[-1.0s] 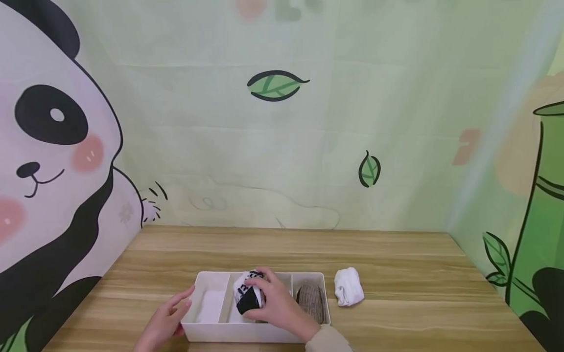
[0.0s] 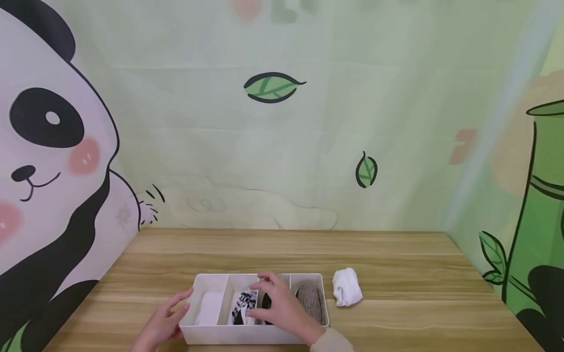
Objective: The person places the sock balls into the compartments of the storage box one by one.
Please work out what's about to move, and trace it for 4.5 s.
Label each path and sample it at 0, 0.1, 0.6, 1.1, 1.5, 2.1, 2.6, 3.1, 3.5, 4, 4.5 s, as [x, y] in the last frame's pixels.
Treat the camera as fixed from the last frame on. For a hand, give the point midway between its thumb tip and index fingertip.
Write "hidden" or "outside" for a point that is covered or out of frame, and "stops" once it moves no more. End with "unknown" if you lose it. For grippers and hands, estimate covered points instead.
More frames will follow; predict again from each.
right hand: [248, 290] [251, 288] [273, 279] [295, 274] [311, 272] [331, 273] [334, 276] [332, 280] [331, 283] [333, 283] [335, 273]

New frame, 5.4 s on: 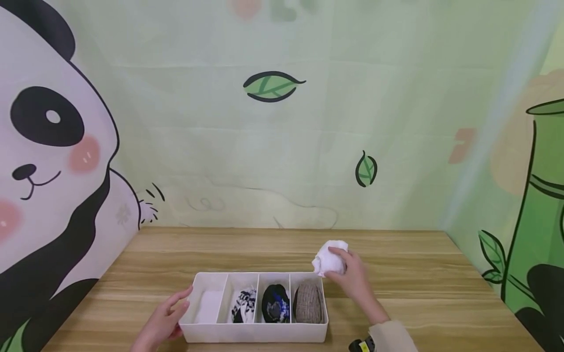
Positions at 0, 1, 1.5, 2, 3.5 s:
white sock ball: [330, 258] [286, 263] [265, 267] [245, 273] [210, 302]
right hand: [321, 254] [280, 260] [262, 264] [243, 271] [211, 287]

